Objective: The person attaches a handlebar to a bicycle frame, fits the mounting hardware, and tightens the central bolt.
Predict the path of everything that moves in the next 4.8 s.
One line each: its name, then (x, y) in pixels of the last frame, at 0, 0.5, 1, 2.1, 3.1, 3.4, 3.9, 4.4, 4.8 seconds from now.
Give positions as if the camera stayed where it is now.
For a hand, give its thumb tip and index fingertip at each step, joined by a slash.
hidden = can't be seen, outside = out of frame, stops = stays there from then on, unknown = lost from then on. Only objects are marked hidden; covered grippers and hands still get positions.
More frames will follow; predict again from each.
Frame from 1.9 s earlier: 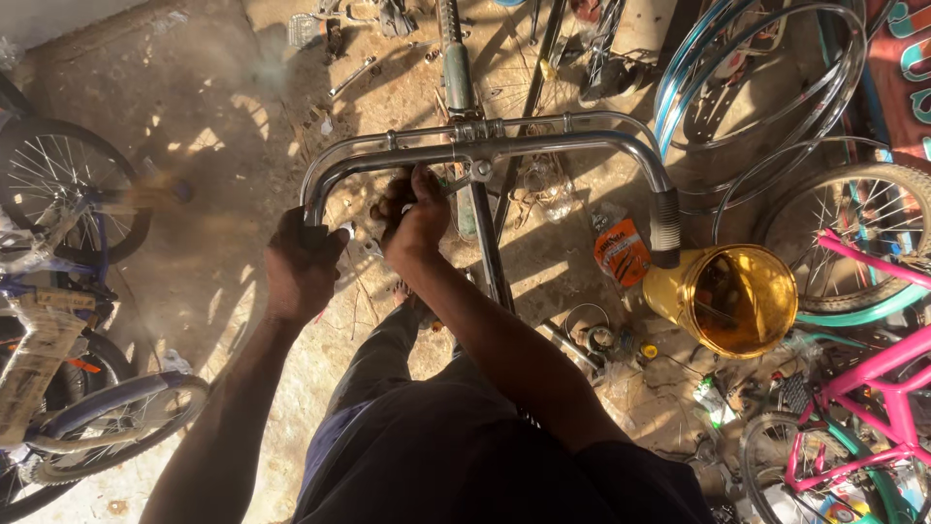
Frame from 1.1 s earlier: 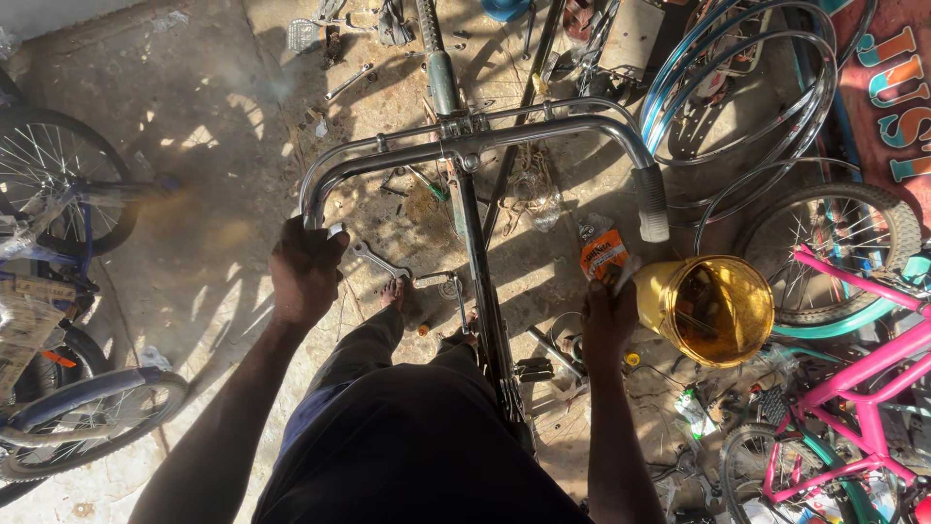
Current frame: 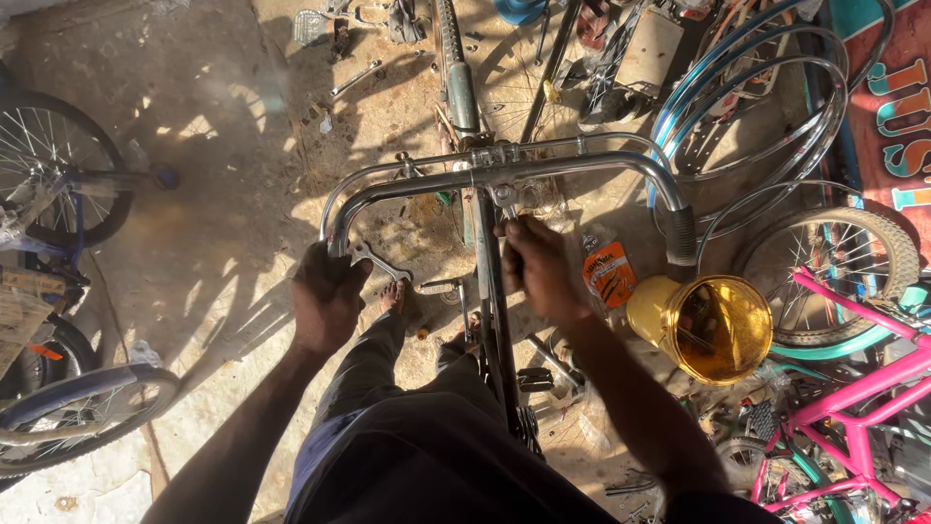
bicycle with chrome handlebar: (484, 176) (484, 172) (470, 179) (498, 177) (505, 278) stops
short steel spanner: (508, 214) (462, 213) (338, 281) hidden hidden hidden hidden hidden hidden
long steel ring spanner: (356, 79) (356, 79) (356, 79) (356, 79) (356, 79) (356, 79) (345, 81) (155, 59) (186, 158)
left hand: (367, 263)/(351, 257) (362, 262)/(346, 253) (307, 289)/(289, 248) (154, 248)/(158, 254) (150, 138)/(147, 144) (177, 140)/(177, 137) (162, 115)/(161, 112) (137, 120)/(143, 120) (128, 10)/(135, 9)
right hand: (504, 227)/(500, 244) (412, 218)/(393, 222) (372, 296)/(368, 279) (461, 166)/(464, 162) (291, 84)/(300, 93) (312, 114)/(319, 115) (346, 102)/(348, 104) (170, 110)/(176, 112) (215, 191)/(218, 192)

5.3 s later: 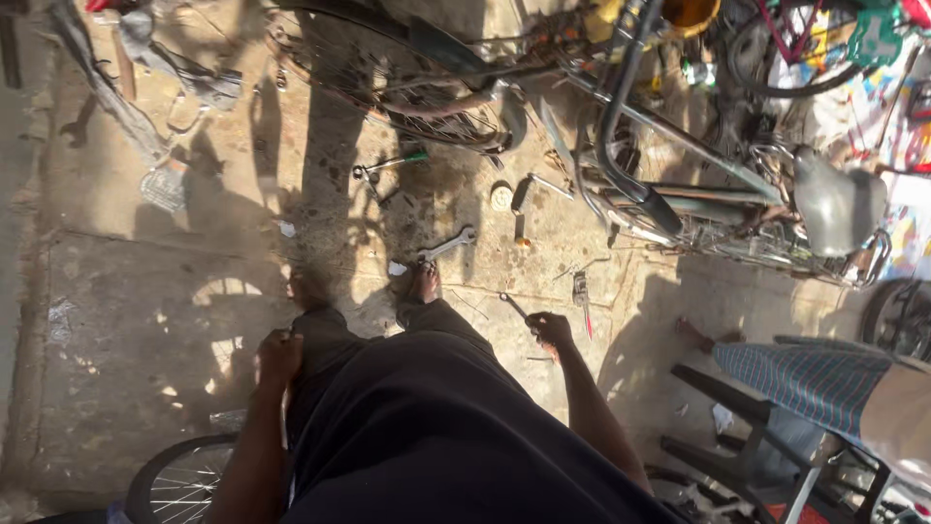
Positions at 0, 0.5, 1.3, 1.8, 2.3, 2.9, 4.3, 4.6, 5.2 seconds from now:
bicycle with chrome handlebar: (640, 109) (640, 109) (640, 109) (640, 109) (576, 77) (544, 45) (564, 53) stops
long steel ring spanner: (524, 316) (587, 311) (624, 317) (689, 266) (790, 89) outside (771, 53) (764, 89) (590, 76)
left hand: (299, 330)/(289, 334) (418, 157)/(422, 151) (592, 193)/(585, 199) (614, 208)/(598, 215) (610, 204)/(594, 203) (549, 187)/(545, 176) (654, 184)/(635, 191) (648, 199)/(628, 186) (665, 184)/(647, 182)
right hand: (521, 316)/(519, 315) (582, 313)/(579, 313) (602, 324)/(599, 321) (665, 273)/(659, 271) (762, 99)/(758, 93) outside (737, 133)/(735, 124) (664, 195)/(665, 188) (524, 25)/(532, 15)

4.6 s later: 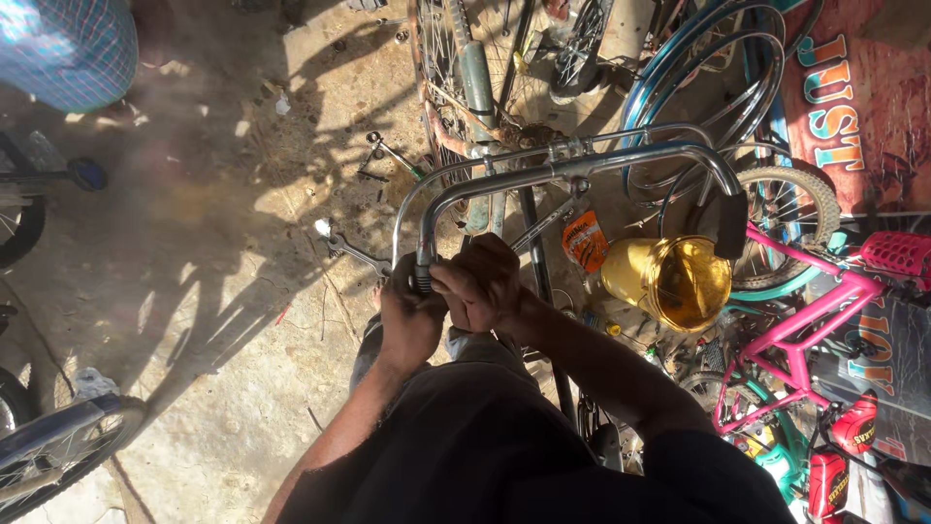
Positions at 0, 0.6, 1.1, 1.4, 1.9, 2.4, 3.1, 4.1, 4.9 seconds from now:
long steel ring spanner: (538, 227) (488, 140) (657, 205) (637, 204) (579, 242) (543, 224) (587, 208) (555, 239) (594, 187)
left hand: (441, 292)/(438, 264) (460, 291)/(451, 274) (444, 281)/(434, 258) (450, 272)/(433, 247) (441, 274)/(423, 247) (437, 268)/(422, 250) (452, 288)/(432, 262) (446, 275)/(422, 256) (455, 266)/(433, 255)
right hand: (435, 280)/(435, 266) (474, 44)/(480, 36) (731, 214)/(726, 203) (656, 216)/(671, 211) (573, 262)/(562, 268) (536, 209)/(500, 218) (597, 214)/(584, 219) (521, 239)/(501, 246) (591, 195)/(589, 195)

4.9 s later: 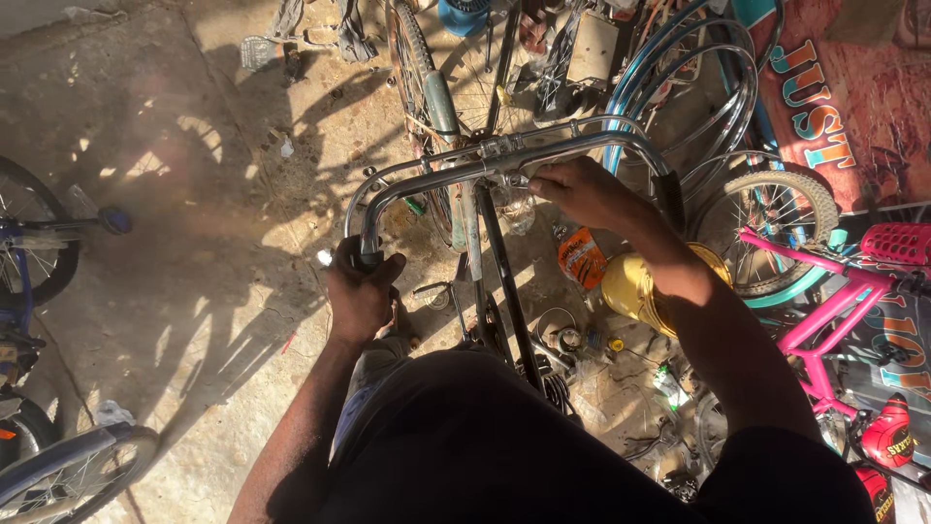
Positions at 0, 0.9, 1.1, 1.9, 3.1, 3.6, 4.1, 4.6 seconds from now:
long steel ring spanner: (535, 180) (478, 208) (462, 226) (542, 183) (462, 225) (538, 190) (525, 233) (500, 223)
right hand: (531, 187)/(534, 190) (434, 215)/(410, 237) (465, 207)/(449, 207) (549, 187)/(548, 196) (464, 204)/(445, 208) (541, 193)/(531, 200) (508, 261)/(495, 265) (493, 219)/(475, 214)

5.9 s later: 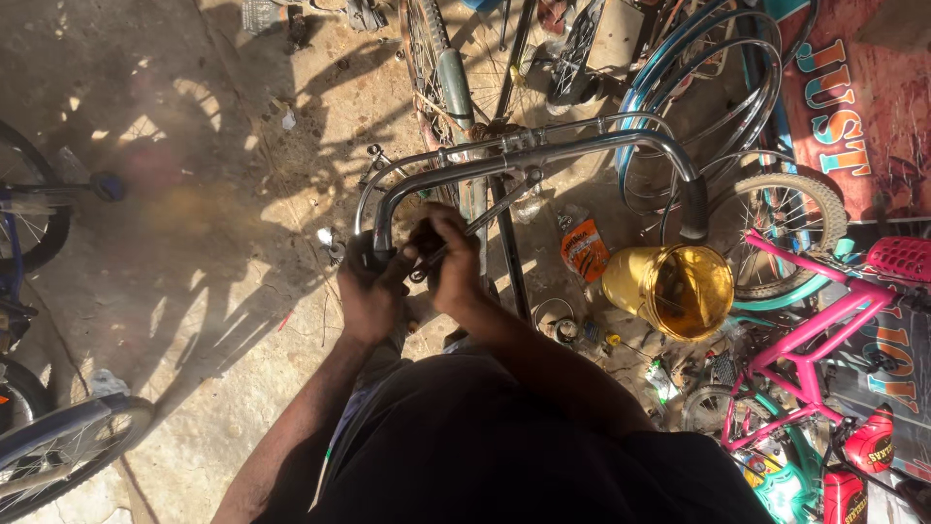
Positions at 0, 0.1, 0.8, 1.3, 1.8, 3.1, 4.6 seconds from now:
long steel ring spanner: (479, 223) (489, 252) (576, 232) (490, 228) (548, 235) (490, 228) (498, 245)
right hand: (446, 221)/(433, 222) (503, 230)/(488, 229) (566, 272)/(554, 272) (445, 229)/(420, 235) (553, 246)/(534, 254) (453, 222)/(423, 234) (467, 261)/(448, 270)

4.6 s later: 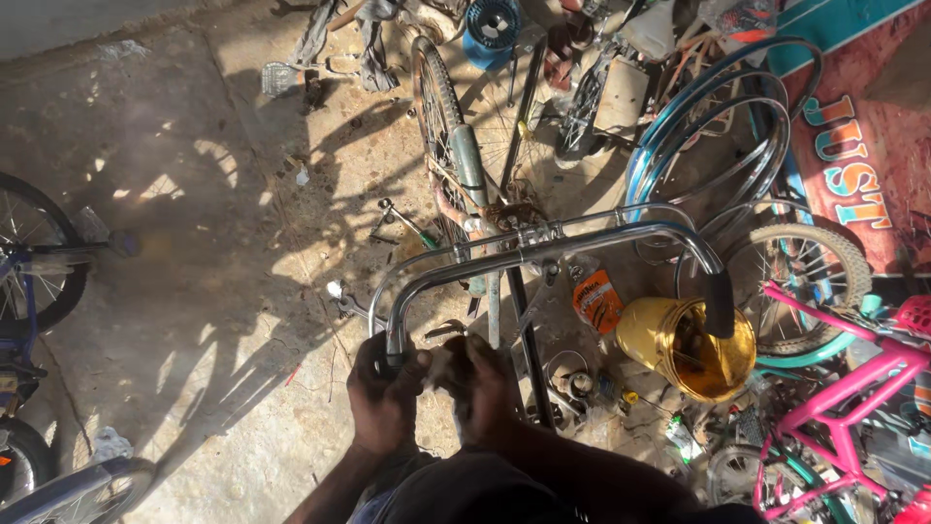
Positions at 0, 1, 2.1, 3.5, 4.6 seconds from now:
long steel ring spanner: (512, 323) (580, 276) (494, 300) (583, 280) (556, 319)
right hand: (479, 340)/(459, 349) (586, 283)/(579, 294) (443, 290)/(423, 295) (587, 287)/(582, 306) (523, 352)/(509, 352)

